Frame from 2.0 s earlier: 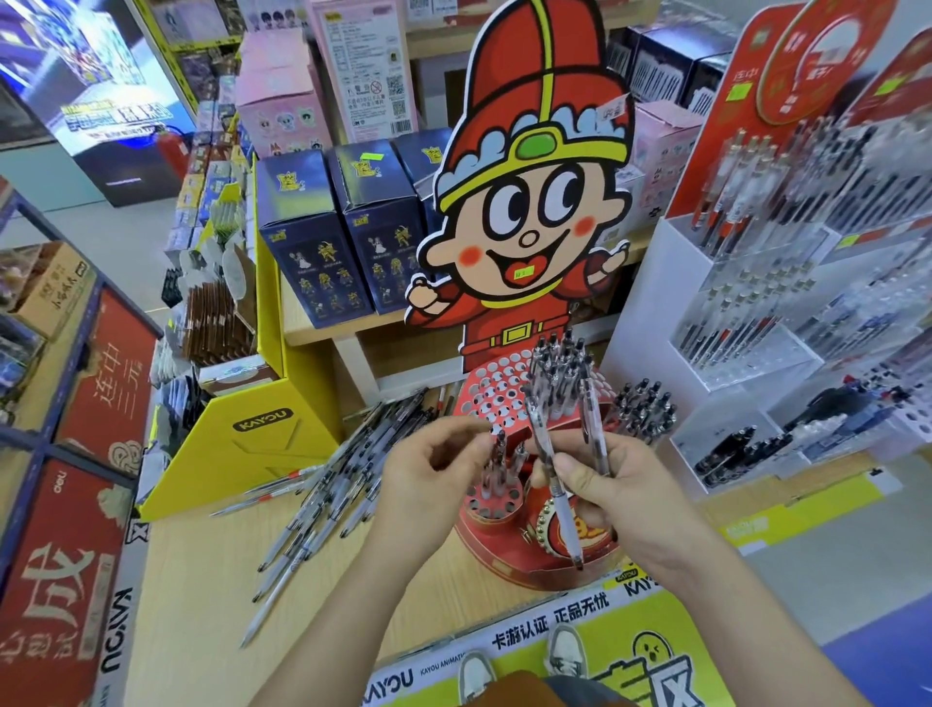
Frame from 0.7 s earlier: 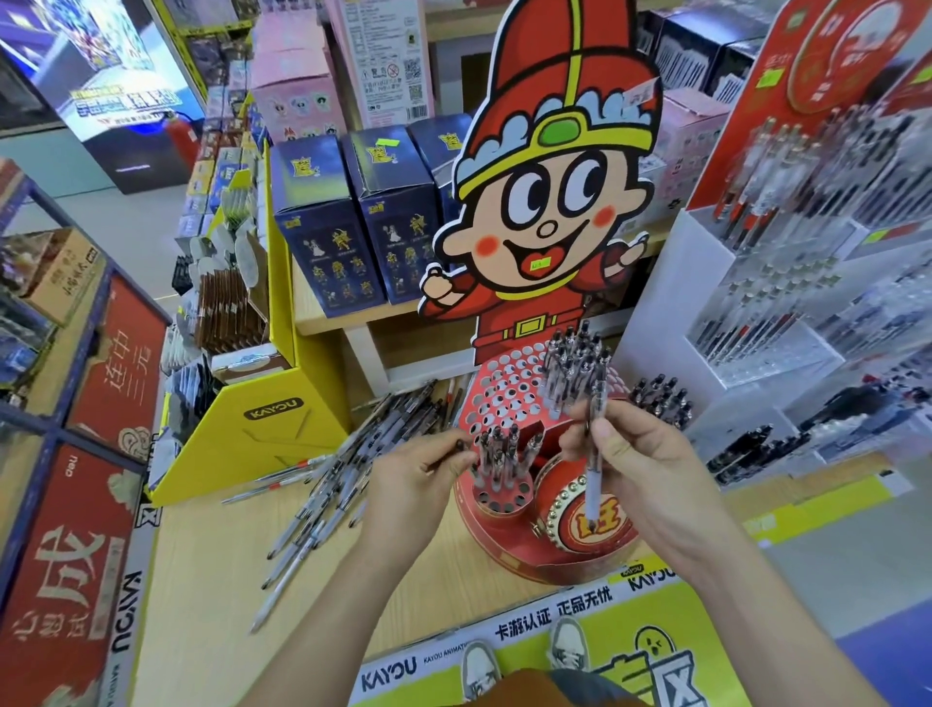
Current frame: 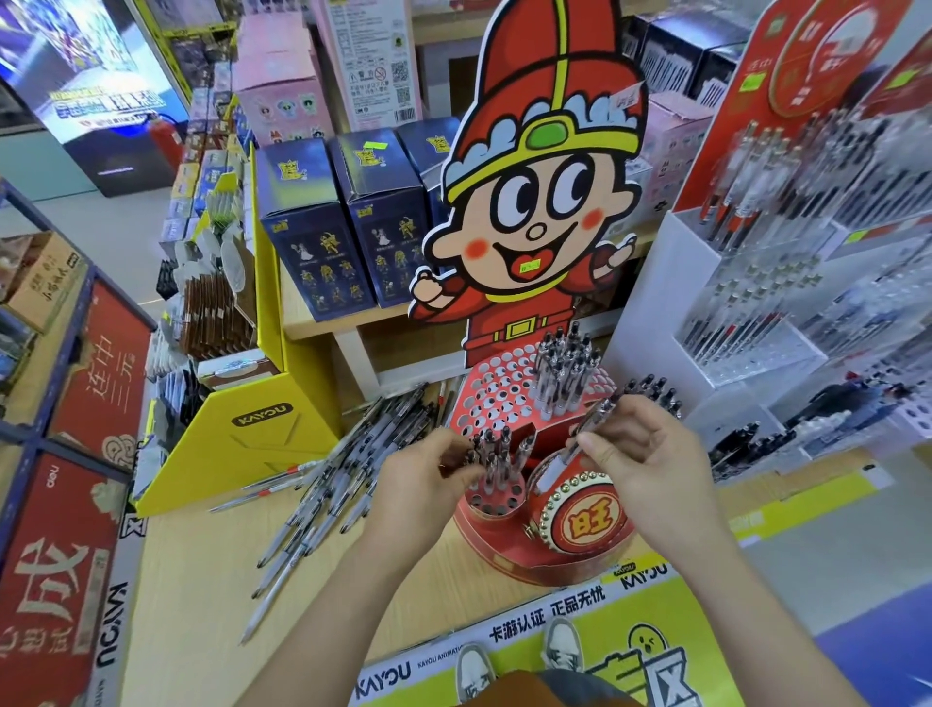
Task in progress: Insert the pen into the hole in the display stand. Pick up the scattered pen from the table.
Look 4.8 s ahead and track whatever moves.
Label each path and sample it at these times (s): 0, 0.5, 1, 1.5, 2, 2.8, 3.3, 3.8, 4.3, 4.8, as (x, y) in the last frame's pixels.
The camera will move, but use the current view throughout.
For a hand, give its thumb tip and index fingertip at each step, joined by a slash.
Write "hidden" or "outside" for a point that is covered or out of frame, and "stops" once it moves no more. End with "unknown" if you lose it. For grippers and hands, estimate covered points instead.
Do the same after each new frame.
grey gel pen: (575, 443) (553, 461) (527, 469) hidden hidden hidden hidden hidden hidden hidden
bunch of grey gel pens: (323, 500) (323, 500) (323, 500) (323, 500) (323, 500) (319, 498) (305, 505) (301, 503) (295, 484) (333, 490)
left hand: (483, 466)/(469, 440) (488, 461)/(491, 443) (517, 462)/(518, 435) (536, 459)/(520, 463) (379, 536)/(383, 521) (296, 558)/(284, 494) (284, 543)/(268, 536) (262, 541)/(267, 523) (273, 510)/(269, 502) (340, 509)/(330, 505)
right hand: (578, 438)/(584, 414) (557, 464)/(560, 449) (519, 485)/(524, 463) (558, 488)/(552, 467) (490, 543)/(475, 538) (379, 453)/(428, 455) (378, 503)/(405, 490) (380, 489)/(394, 502) (395, 477)/(391, 494) (359, 524)/(345, 528)

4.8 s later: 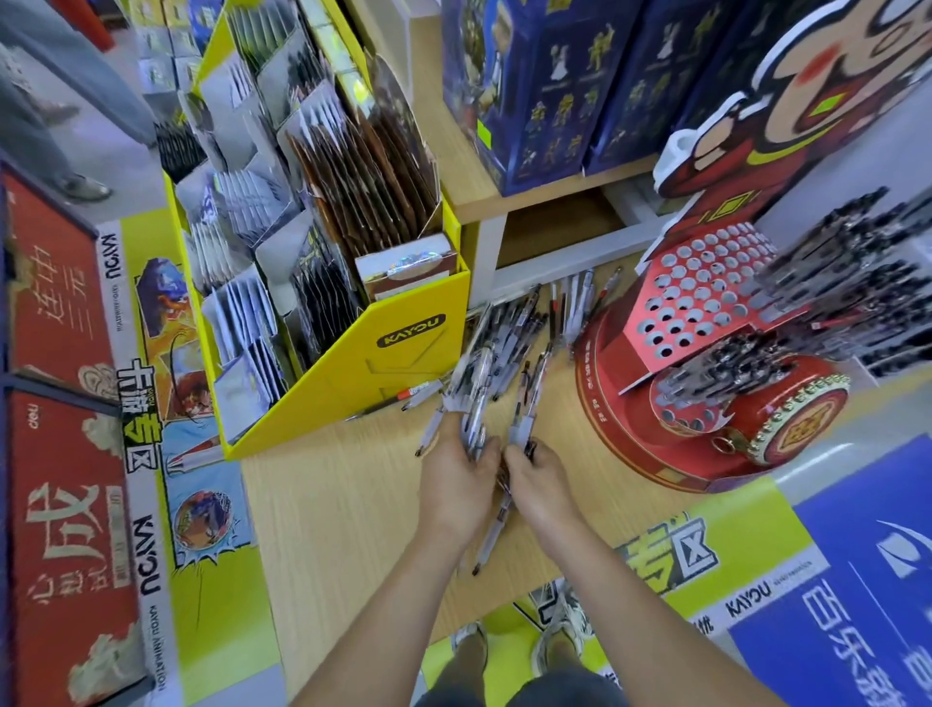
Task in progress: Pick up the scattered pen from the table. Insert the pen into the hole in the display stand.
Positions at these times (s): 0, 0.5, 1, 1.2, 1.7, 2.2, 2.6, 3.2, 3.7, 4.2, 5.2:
bunch of grey gel pens: (481, 415) (498, 440) (509, 462) (508, 464) (545, 455) (559, 460) (541, 476) (556, 484) (647, 439) outside outside
white pen with red band: hidden hidden hidden hidden hidden hidden (515, 482) (480, 432) (546, 453) outside outside
left hand: (490, 436)/(481, 432) (522, 417)/(520, 429) (538, 436)/(517, 453) (528, 423)/(518, 447) (553, 433)/(525, 428) (551, 472)/(550, 422) (493, 494)/(501, 498) (411, 463)/(422, 456) (516, 476)/(523, 448) outside outside
right hand: (509, 450)/(493, 455) (539, 490)/(535, 495) (558, 465)/(550, 498) (563, 451)/(540, 486) (560, 422)/(502, 437) (548, 417)/(531, 442) (535, 427)/(537, 451) (536, 430)/(530, 433) (576, 413)/(598, 409) outside outside

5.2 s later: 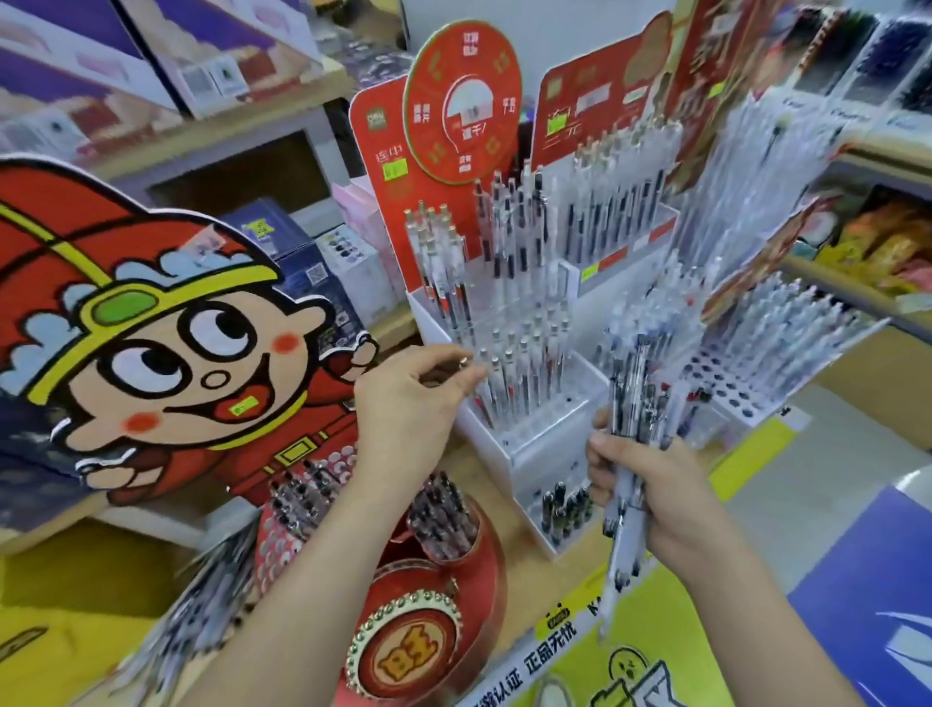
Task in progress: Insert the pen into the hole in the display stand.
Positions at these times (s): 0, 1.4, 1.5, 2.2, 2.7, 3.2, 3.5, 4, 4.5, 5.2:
bunch of grey gel pens: (635, 459) (587, 470) (585, 472) (442, 491) (247, 608) (300, 682) (356, 695) (342, 694) (338, 679) outside
white pen with red band: (478, 391) (499, 405) (499, 404) hidden hidden hidden hidden hidden hidden hidden
grey gel pen: hidden hidden (549, 423) (372, 480) outside (121, 706) (200, 684) (236, 667) hidden hidden
left hand: (483, 362)/(477, 353) (509, 370)/(489, 366) (510, 375)/(492, 371) (295, 403)/(303, 409) outside (113, 686)/(107, 678) (188, 688)/(203, 656) (242, 676)/(234, 656) outside outside
right hand: (588, 443)/(586, 427) (544, 449)/(515, 423) (544, 457)/(517, 447) (397, 494)/(392, 482) (207, 562)/(217, 553) (320, 595)/(274, 633) (362, 617)/(345, 629) (349, 617)/(333, 624) (341, 606)/(329, 611) outside/(205, 704)

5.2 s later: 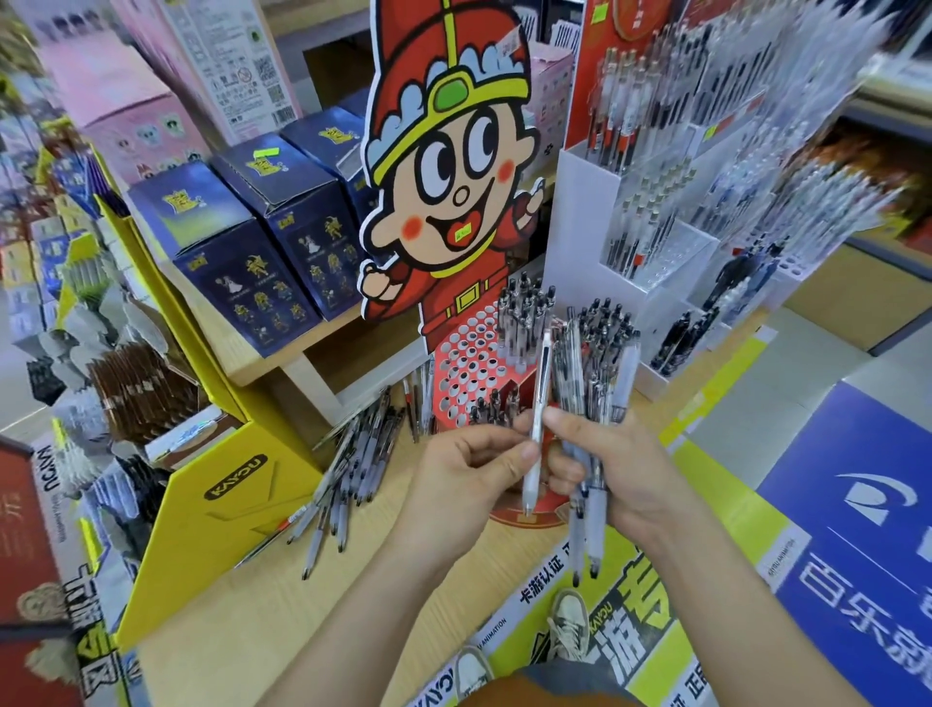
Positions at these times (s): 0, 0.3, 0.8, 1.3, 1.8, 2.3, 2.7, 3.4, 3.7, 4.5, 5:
bunch of grey gel pens: (590, 445) (599, 461) (612, 462) (690, 464) (682, 468) (666, 472) (637, 470) (638, 492) (695, 483) (687, 470) (636, 470)
white gel pen: (537, 420) (540, 446) (549, 479) (638, 446) (633, 442) (620, 445) (604, 437) (585, 500) (643, 465) (649, 438) (617, 441)
grey gel pen: hidden (567, 402) (556, 408) (503, 416) (504, 441) (504, 451) hidden hidden hidden hidden hidden
grey gel pen: hidden hidden hidden hidden hidden hidden (626, 418) (568, 409) (516, 408) (514, 444) hidden
left hand: (537, 448)/(549, 452) (526, 403)/(519, 386) (543, 347)/(531, 343) (513, 383)/(501, 365) (521, 431)/(506, 410) (529, 436)/(506, 443) (520, 444)/(506, 440) (542, 324)/(549, 317) (519, 360)/(520, 357) (544, 444)/(527, 447) (541, 449)/(526, 448)
right hand: (540, 420)/(520, 428) (531, 441)/(537, 445) (536, 471)/(537, 457) (633, 438)/(634, 450) (631, 433)/(626, 443) (617, 434)/(603, 449) (600, 426)/(582, 434) (567, 496)/(567, 474) (631, 452)/(622, 432) (642, 423)/(629, 407) (598, 425)/(591, 418)

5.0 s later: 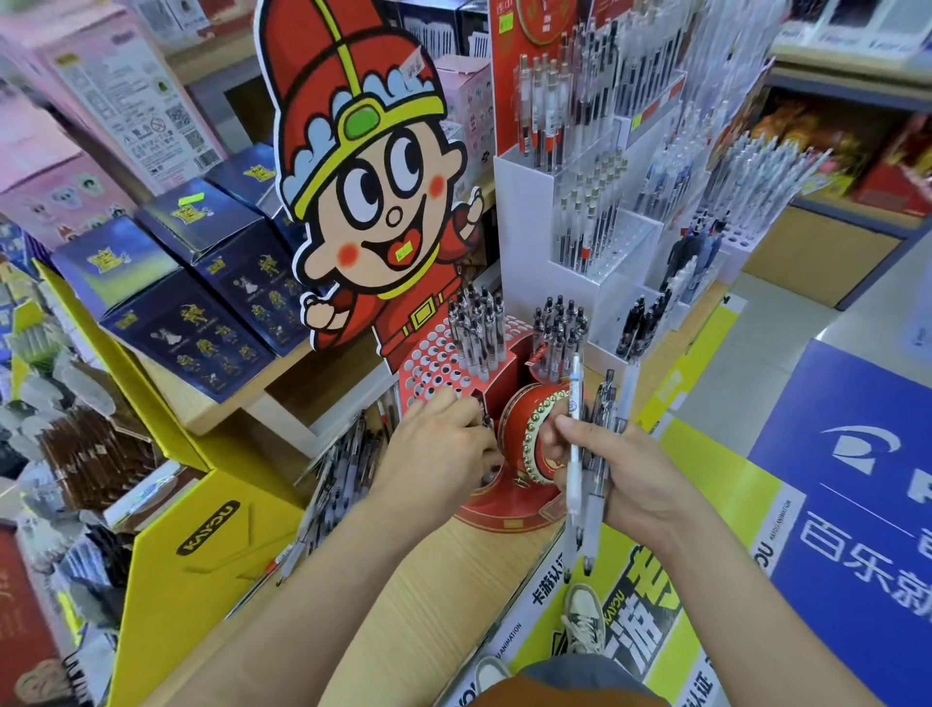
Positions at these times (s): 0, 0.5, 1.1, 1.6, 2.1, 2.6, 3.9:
bunch of grey gel pens: (597, 464) (568, 458) (583, 455) (603, 428) (588, 448) (601, 448) (659, 460)
white gel pen: (575, 437) (558, 485) (562, 459) (589, 431) (560, 404) (558, 424) (633, 438)
grey gel pen: hidden hidden hidden (570, 446) (528, 408) (536, 455) (489, 447)
left hand: (508, 455)/(494, 456) (574, 389)/(583, 348) (541, 363)/(530, 357) (547, 476)/(563, 480) (528, 455)/(542, 478) (501, 367)/(510, 353) (500, 437)/(495, 437)
right hand: (554, 425)/(549, 419) (510, 465)/(534, 475) (522, 440)/(536, 445) (595, 350)/(592, 356) (535, 414)/(512, 414) (536, 441)/(530, 436) (604, 426)/(583, 423)

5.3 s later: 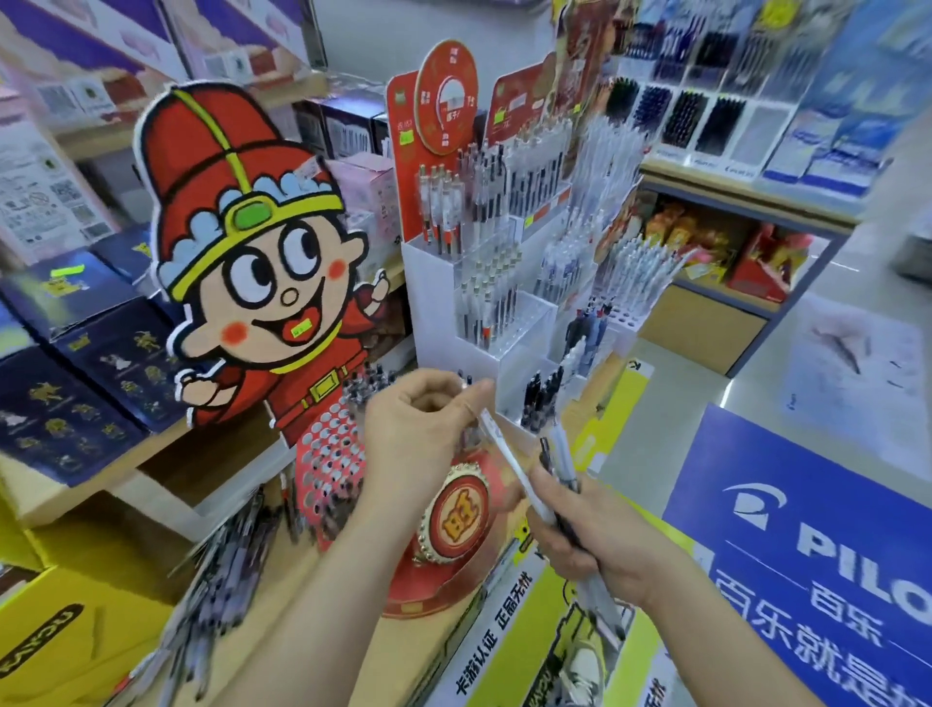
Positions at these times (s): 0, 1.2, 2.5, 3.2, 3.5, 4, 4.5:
bunch of grey gel pens: (577, 525) (700, 321) (719, 238) (715, 235) (707, 240) (698, 229) (608, 272)
white gel pen: (515, 466) (634, 238) (619, 262) hidden hidden hidden hidden
grey gel pen: hidden hidden (710, 241) (699, 235) (693, 242) (666, 224) (604, 239)
left hand: (491, 378)/(472, 394) (629, 235)/(636, 226) (613, 251)/(608, 247) (621, 236)/(625, 223) (656, 210)/(659, 213) (630, 194)/(631, 199) (569, 221)/(569, 219)
right hand: (522, 469)/(503, 518) (678, 297)/(663, 299) (698, 220)/(674, 227) (692, 221)/(681, 229) (685, 231)/(673, 233) (675, 223)/(666, 230) (589, 267)/(575, 288)

